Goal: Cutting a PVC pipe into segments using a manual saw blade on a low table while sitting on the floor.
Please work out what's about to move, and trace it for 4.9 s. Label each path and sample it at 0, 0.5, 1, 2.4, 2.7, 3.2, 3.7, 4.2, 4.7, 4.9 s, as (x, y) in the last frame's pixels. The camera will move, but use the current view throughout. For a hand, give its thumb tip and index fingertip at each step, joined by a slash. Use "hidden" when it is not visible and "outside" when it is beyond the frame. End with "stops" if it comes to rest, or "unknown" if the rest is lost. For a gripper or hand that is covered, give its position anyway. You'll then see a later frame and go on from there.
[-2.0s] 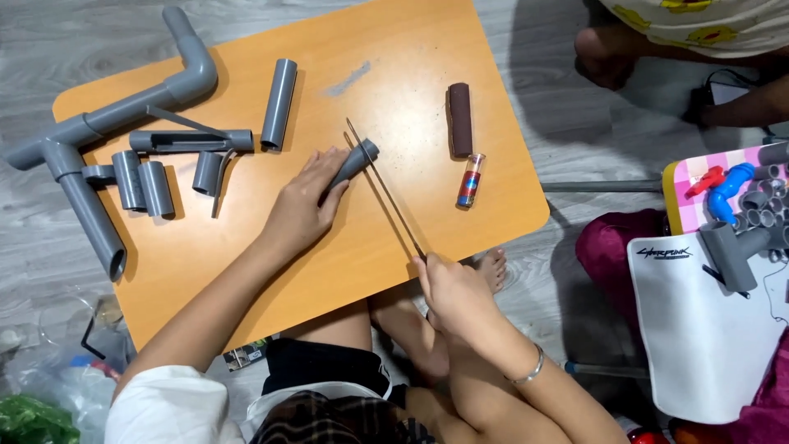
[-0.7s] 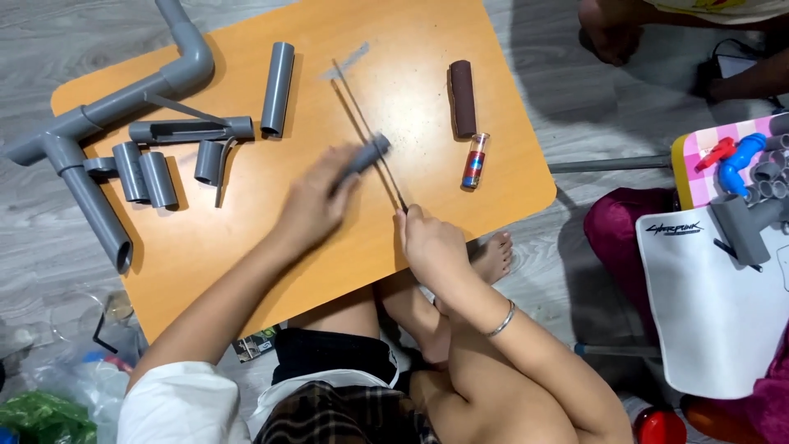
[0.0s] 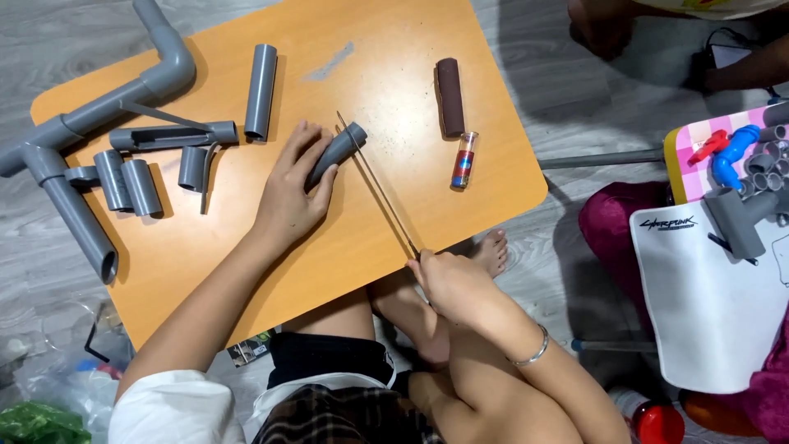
short grey PVC pipe: (333, 154) (356, 170) (357, 168) (335, 147) (339, 150) (337, 155) (333, 151) (328, 143) (351, 166) (366, 186)
thin metal saw blade: (381, 191) (384, 153) (378, 152) (386, 183) (393, 187) (391, 185) (388, 182) (389, 168) (382, 157) (379, 139)
left hand: (335, 166)/(330, 138) (354, 183)/(354, 151) (363, 180)/(353, 150) (344, 156)/(332, 140) (344, 160)/(333, 144) (342, 163)/(331, 147) (338, 164)/(329, 144) (332, 152)/(323, 133) (352, 178)/(348, 155) (366, 196)/(364, 171)
right hand: (417, 260)/(431, 277) (399, 231)/(416, 251) (401, 224)/(418, 244) (410, 250)/(431, 271) (418, 262)/(438, 280) (419, 262)/(439, 283) (419, 260)/(438, 277) (423, 240)/(437, 253) (404, 229)/(418, 244) (396, 211)/(411, 229)

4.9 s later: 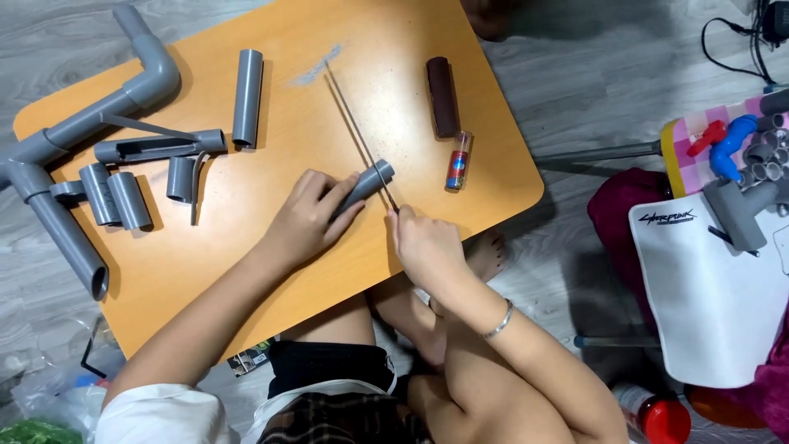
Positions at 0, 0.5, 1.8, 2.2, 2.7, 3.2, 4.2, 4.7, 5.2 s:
short grey PVC pipe: (359, 190) (329, 143) (331, 157) (338, 160) (337, 177) (338, 187) (331, 191) (335, 200) (340, 208)
thin metal saw blade: (365, 144) (361, 165) (381, 250) (381, 250) (381, 250) (358, 214) (360, 212) (344, 205) (325, 152)
left hand: (359, 200)/(355, 175) (334, 154)/(319, 133) (336, 173)/(324, 148) (336, 181)/(327, 155) (337, 196)/(328, 160) (337, 203)/(330, 168) (339, 200)/(328, 177) (348, 208)/(335, 191) (345, 219)/(341, 200)
right hand: (390, 215)/(406, 232) (389, 233)/(407, 248) (495, 243)/(507, 238) (460, 306)/(475, 324) (488, 305)/(487, 299) (401, 290)/(420, 282) (408, 304)/(423, 295) (391, 295)/(406, 307) (367, 248)/(378, 268)

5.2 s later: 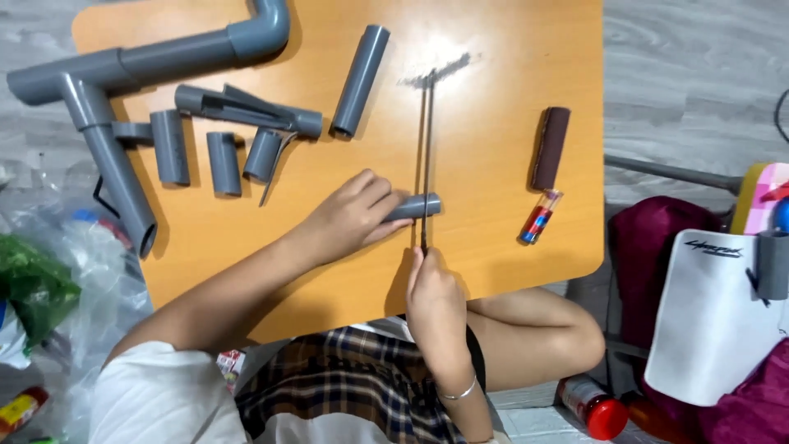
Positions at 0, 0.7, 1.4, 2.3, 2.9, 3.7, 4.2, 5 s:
short grey PVC pipe: (403, 208) (406, 213) (396, 194) (409, 213) (408, 210) (413, 226) (421, 209) (401, 246)
thin metal saw blade: (427, 169) (430, 172) (425, 225) (426, 183) (424, 182) (443, 192) (451, 181) (419, 208)
left hand: (405, 222)/(406, 200) (413, 226)/(409, 204) (401, 203)/(395, 181) (406, 224)/(410, 195) (400, 226)/(409, 193) (406, 254)/(405, 191) (404, 262)/(409, 221) (398, 262)/(407, 225)
right hand: (416, 254)/(422, 275) (424, 248)/(429, 268) (426, 306)/(432, 314) (430, 254)/(437, 278) (429, 252)/(435, 271) (449, 261)/(445, 280) (450, 249)/(448, 283) (445, 274)/(451, 310)

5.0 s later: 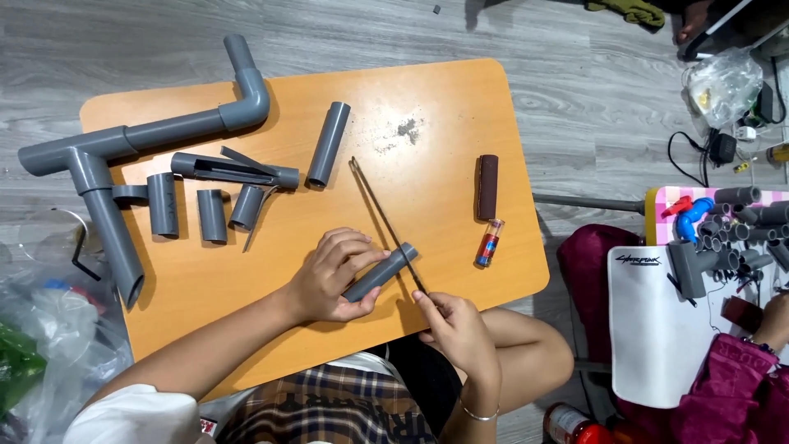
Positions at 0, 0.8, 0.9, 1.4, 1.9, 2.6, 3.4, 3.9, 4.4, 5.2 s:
short grey PVC pipe: (380, 273) (389, 246) (396, 243) (394, 245) (374, 249) (391, 244) (380, 244) (376, 244) (393, 227) (377, 244)
thin metal saw blade: (393, 233) (410, 217) (418, 212) (417, 213) (391, 219) (416, 216) (391, 215) (393, 215) (417, 205) (396, 219)
left hand: (378, 289)/(383, 253) (377, 288)/(383, 254) (377, 287)/(383, 252) (376, 277)/(381, 249) (378, 261)/(380, 233) (381, 263)/(381, 231) (384, 277)/(389, 252) (380, 263)/(384, 234) (380, 265)/(384, 237) (379, 257)/(380, 233)
right hand: (419, 296)/(428, 328) (419, 275)/(420, 309) (423, 275)/(422, 307) (422, 278)/(419, 310) (396, 293)/(405, 308) (420, 285)/(424, 306) (413, 284)/(418, 299) (409, 287)/(410, 299) (422, 270)/(423, 291) (401, 294)/(412, 312)

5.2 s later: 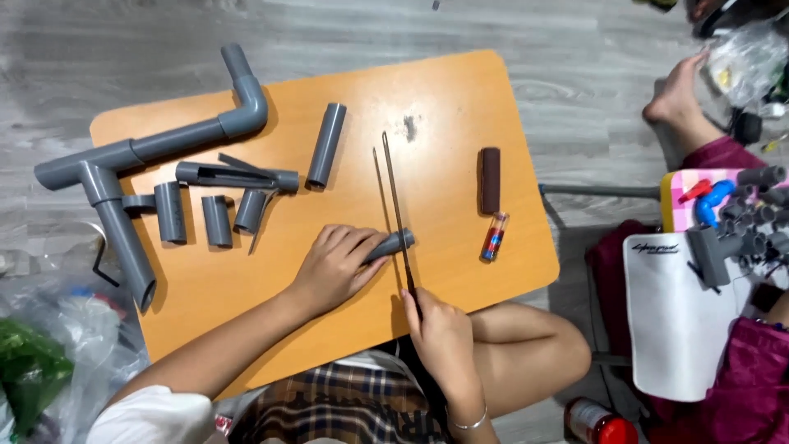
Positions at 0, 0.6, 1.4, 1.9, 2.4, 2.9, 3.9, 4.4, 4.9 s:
short grey PVC pipe: (381, 248) (378, 253) (383, 246) (387, 244) (381, 238) (373, 234) (394, 268) stops
thin metal saw blade: (401, 222) (397, 242) (404, 231) (404, 231) (404, 231) (383, 210) (400, 233) (432, 254) (412, 219)
left hand: (383, 261)/(383, 237) (384, 264)/(383, 239) (389, 255)/(386, 233) (391, 257)/(391, 233) (389, 248)/(386, 224) (376, 244)/(375, 215) (342, 332)/(327, 280) (368, 345)/(353, 302) (351, 335)/(317, 289)
right hand: (406, 299)/(418, 317) (410, 317)/(422, 335) outside unknown

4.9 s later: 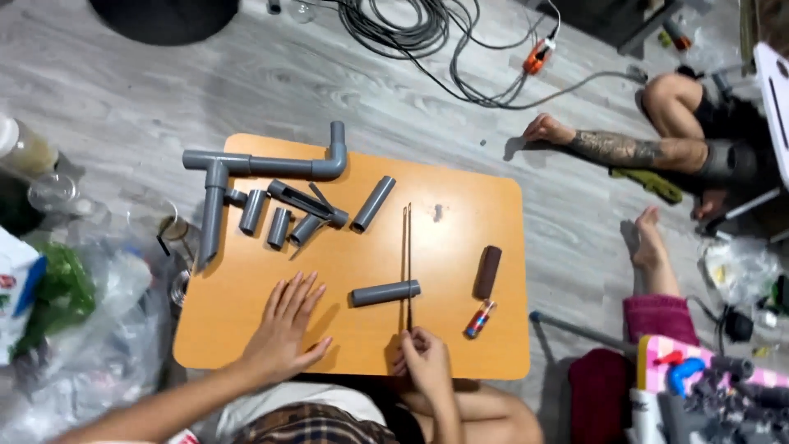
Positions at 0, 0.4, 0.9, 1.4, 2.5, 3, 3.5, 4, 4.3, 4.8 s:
short grey PVC pipe: (385, 294) (385, 264) (380, 263) (380, 261) (376, 253) (382, 252) stops
thin metal saw blade: (409, 271) (403, 252) (402, 244) (400, 247) (390, 257) (396, 256) stops
left hand: (331, 341)/(321, 285) (379, 272)/(386, 245) (381, 268)/(387, 253) (380, 269)/(385, 252) (377, 258)/(378, 242) (380, 257)/(382, 241) (381, 271)/(385, 237) (376, 254)/(385, 238) (369, 254)/(385, 237) (368, 253)/(387, 237)
right hand: (404, 334)/(400, 347) (387, 306)/(392, 322) (386, 294)/(385, 320) (379, 294)/(386, 319) (382, 312)/(387, 331) (378, 309)/(381, 328) (380, 306)/(388, 320) (380, 306)/(383, 325) (382, 307)/(386, 323) (381, 306)/(381, 330)

